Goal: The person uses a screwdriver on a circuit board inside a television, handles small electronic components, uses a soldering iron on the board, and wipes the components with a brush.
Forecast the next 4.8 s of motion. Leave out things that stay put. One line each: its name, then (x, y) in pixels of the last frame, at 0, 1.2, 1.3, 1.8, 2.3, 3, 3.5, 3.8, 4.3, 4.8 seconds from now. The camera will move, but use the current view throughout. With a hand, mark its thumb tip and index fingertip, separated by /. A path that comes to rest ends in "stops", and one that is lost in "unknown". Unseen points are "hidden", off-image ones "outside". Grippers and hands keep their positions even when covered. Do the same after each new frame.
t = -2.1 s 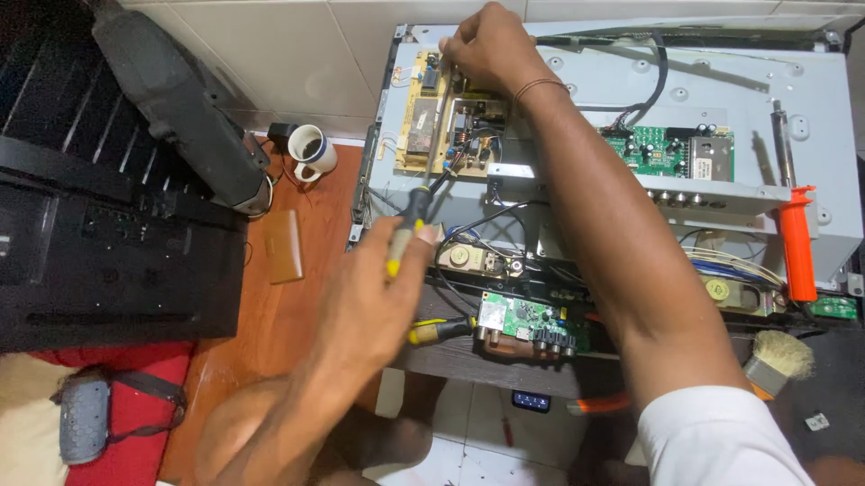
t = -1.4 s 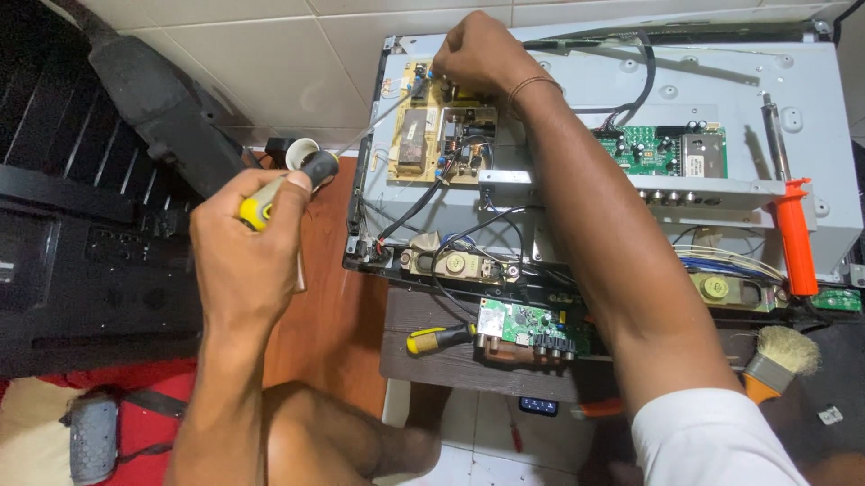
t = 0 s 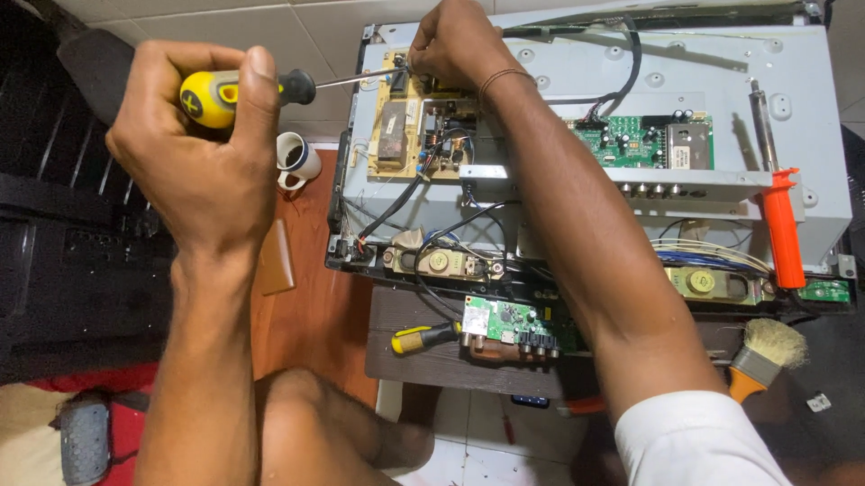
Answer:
long yellow and black screwdriver: (293, 88) (312, 6) (313, 8) (306, 11) (303, 20) (309, 22) (266, 82) (261, 68) (283, 57) (285, 55)
left hand: (257, 46)/(239, 69) outside outside outside/(205, 2) outside/(208, 49) outside/(229, 58) (200, 30)/(192, 87) (195, 13)/(187, 53) (221, 6)/(189, 65) (225, 10)/(191, 61)

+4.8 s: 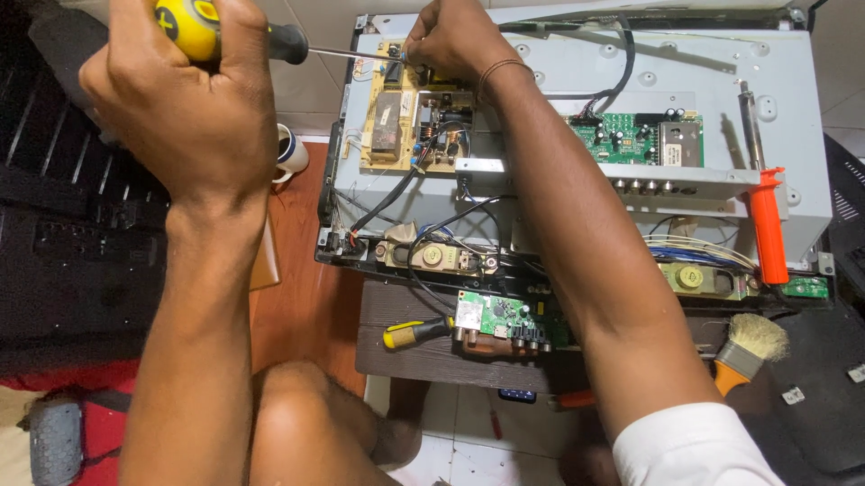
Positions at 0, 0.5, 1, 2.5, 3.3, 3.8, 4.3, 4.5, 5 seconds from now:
long yellow and black screwdriver: (286, 43) (289, 40) (294, 36) (278, 93) (276, 79) (277, 84) (268, 79) (252, 80) (228, 85)
left hand: outside/(187, 46) outside/(186, 39) outside/(190, 36) (223, 60)/(209, 100) (213, 20)/(199, 57) (211, 25)/(193, 72) (199, 19)/(187, 79) (169, 20)/(168, 77) (126, 32)/(141, 94)
right hand: (405, 50)/(413, 56) (408, 52)/(415, 59) (405, 52)/(411, 58) (405, 48)/(409, 53) (405, 58)/(410, 66) (403, 56)/(411, 64) (407, 55)/(416, 61) (404, 18)/(400, 61) (406, 56)/(411, 64)

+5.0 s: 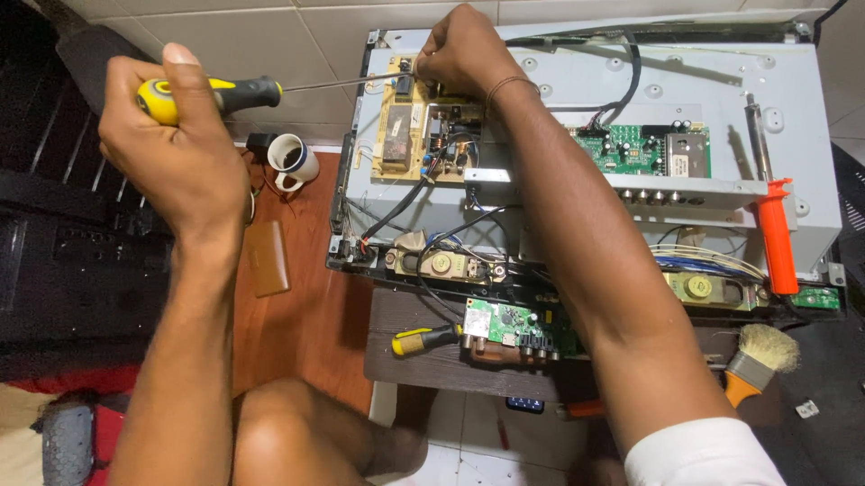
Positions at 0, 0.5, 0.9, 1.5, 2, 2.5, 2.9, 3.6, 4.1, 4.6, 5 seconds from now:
long yellow and black screwdriver: (257, 93) (253, 100) (299, 90) (297, 91) (317, 86) (315, 86) (318, 84) (322, 82) (320, 82) (330, 80) (335, 82)
left hand: (168, 45)/(178, 101) (168, 65)/(181, 113) (241, 45)/(225, 91) (234, 37)/(217, 79) (268, 37)/(243, 77) (258, 28)/(237, 80) (262, 28)/(241, 79) (268, 29)/(239, 75) (263, 21)/(239, 76) (284, 12)/(250, 64) (290, 16)/(256, 70)

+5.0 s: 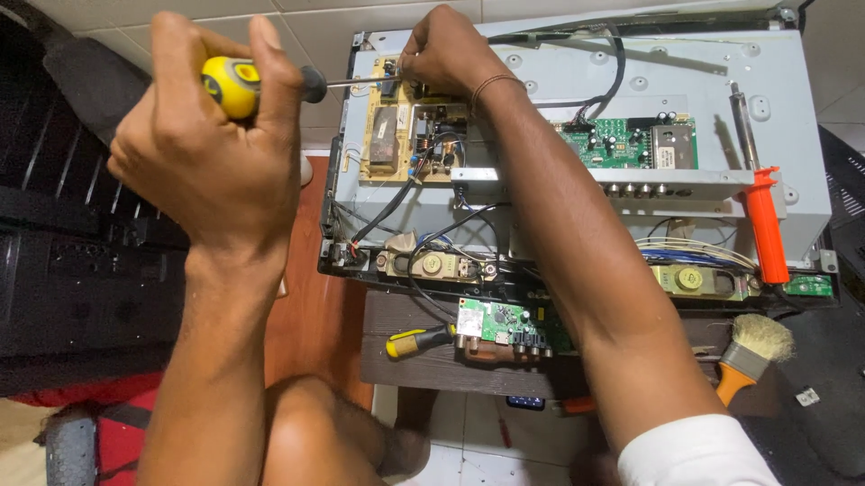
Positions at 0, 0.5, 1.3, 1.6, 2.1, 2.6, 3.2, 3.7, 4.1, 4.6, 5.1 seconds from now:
long yellow and black screwdriver: (312, 84) (311, 83) (305, 95) (295, 121) (280, 145) (278, 150) (303, 162) (304, 124) (310, 105) (316, 99) (317, 83)
left hand: (261, 18)/(231, 75) (259, 17)/(230, 70) (251, 45)/(225, 89) (257, 93)/(233, 128) (255, 140)/(222, 153) (257, 149)/(219, 168) (311, 174)/(272, 162) (316, 114)/(262, 115) (307, 79)/(248, 96) (303, 63)/(246, 98) (302, 30)/(247, 84)

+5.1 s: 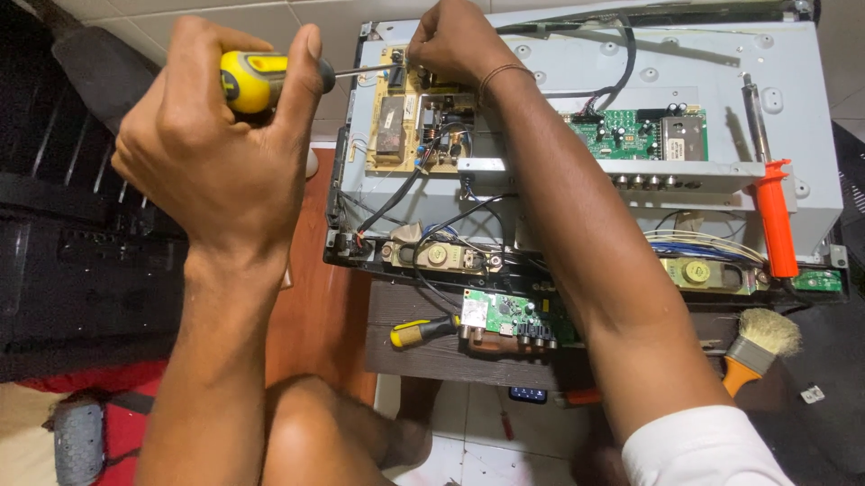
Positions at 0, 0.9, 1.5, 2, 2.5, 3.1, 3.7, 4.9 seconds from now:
long yellow and black screwdriver: (323, 76) (325, 77) (331, 77) (327, 72) (330, 75) (328, 70) (335, 72) (328, 112)
left hand: (308, 21)/(253, 76) (306, 20)/(252, 68) (309, 26)/(256, 61) (301, 11)/(250, 57) (305, 18)/(257, 58) (303, 6)/(249, 49) (309, 11)/(260, 49) (308, 84)/(267, 121)
right hand: (418, 49)/(419, 65) (404, 59)/(414, 65) (404, 56)/(415, 65) (403, 61)/(413, 68) (408, 58)/(417, 67) (408, 61)/(417, 69) stops

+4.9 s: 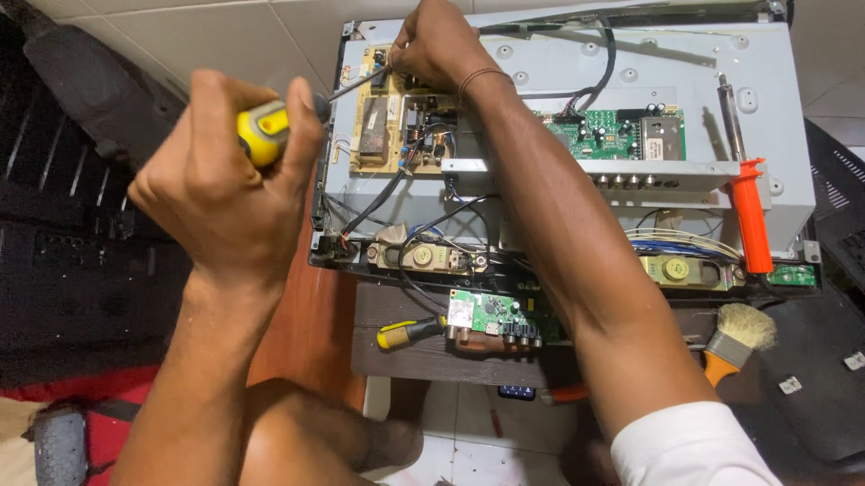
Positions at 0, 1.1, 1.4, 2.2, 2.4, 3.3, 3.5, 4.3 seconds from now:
long yellow and black screwdriver: (319, 107) (293, 134) (283, 135) (236, 157) (234, 181) (280, 215) (291, 217) (473, 192)
left hand: (298, 79)/(256, 116) (273, 124)/(236, 149) (262, 126)/(227, 148) (192, 147)/(169, 164) (170, 165)/(156, 195) (210, 184)/(206, 213) (225, 177)/(222, 216) (445, 194)/(444, 177)
right hand: (392, 57)/(397, 67) (399, 52)/(405, 59) (399, 44)/(409, 42) (400, 17)/(406, 23) (406, 15)/(411, 26) outside outside (664, 168)/(658, 151)

